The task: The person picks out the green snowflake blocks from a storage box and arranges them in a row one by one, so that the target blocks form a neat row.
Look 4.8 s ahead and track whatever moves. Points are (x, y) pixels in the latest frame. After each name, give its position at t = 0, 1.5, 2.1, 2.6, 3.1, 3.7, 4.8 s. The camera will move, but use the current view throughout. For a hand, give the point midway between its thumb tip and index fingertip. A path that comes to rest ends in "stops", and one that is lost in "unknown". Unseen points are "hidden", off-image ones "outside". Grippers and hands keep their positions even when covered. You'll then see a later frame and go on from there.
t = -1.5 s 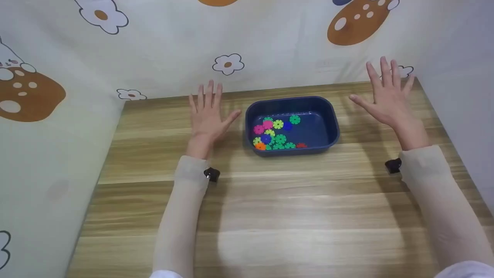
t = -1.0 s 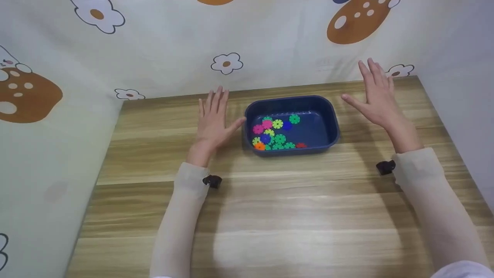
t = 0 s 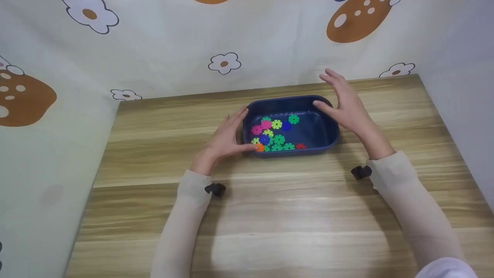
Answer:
green snowflake block: (279, 139) (279, 139) (279, 139) (282, 143) (282, 142) (287, 123) (318, 90)
right hand: (313, 91) (280, 139) (279, 144) (280, 145) (280, 141) (287, 121) (317, 88)

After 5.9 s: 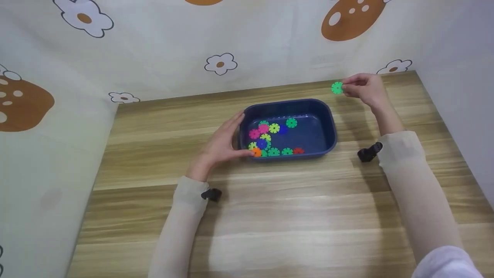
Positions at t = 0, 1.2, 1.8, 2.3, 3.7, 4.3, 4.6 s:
green snowflake block: (337, 88) (342, 97) (343, 100) stops
right hand: (338, 88) (344, 98) (344, 100) (344, 101) (347, 97) (337, 91) (325, 91)

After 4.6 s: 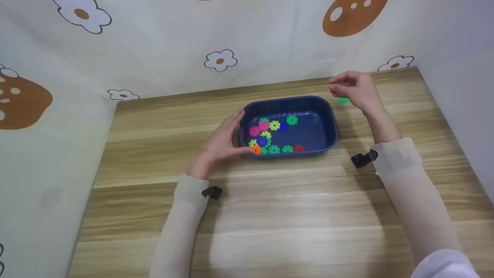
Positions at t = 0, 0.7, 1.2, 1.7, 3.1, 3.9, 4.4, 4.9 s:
right hand: (326, 87) (300, 99) (284, 110) (276, 119) (271, 145) (274, 150) stops

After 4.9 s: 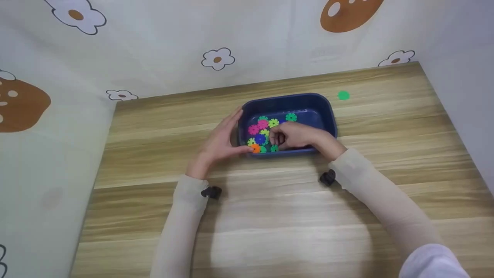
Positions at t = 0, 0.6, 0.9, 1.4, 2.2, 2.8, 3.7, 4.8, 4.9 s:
green snowflake block: (274, 148) (275, 144) (275, 137) (278, 128) (285, 117) (301, 99) (336, 88) (346, 104) (346, 104)
right hand: (274, 150) (272, 142) (271, 135) (275, 126) (283, 114) (301, 97) (336, 87) (347, 103) (347, 103)

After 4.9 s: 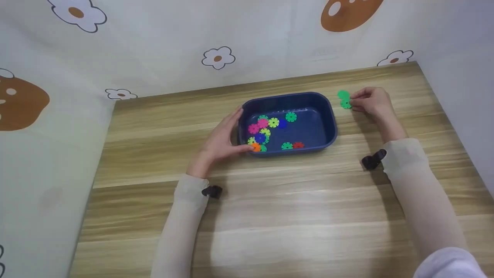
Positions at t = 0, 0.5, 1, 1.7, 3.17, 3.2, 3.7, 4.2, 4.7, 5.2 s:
right hand: (347, 103) (348, 104) (347, 105) (346, 99) (291, 104) (290, 105) (274, 118) (262, 129) (261, 138) (261, 148)

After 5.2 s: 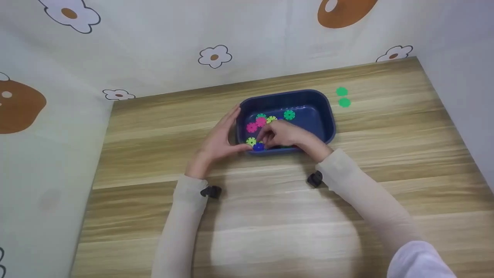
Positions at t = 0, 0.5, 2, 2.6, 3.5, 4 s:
green snowflake block: (263, 143) (262, 146) (271, 117) (324, 88) (348, 110) (347, 113)
right hand: (260, 147) (262, 148) (273, 115) (325, 88) (349, 111) (351, 114)

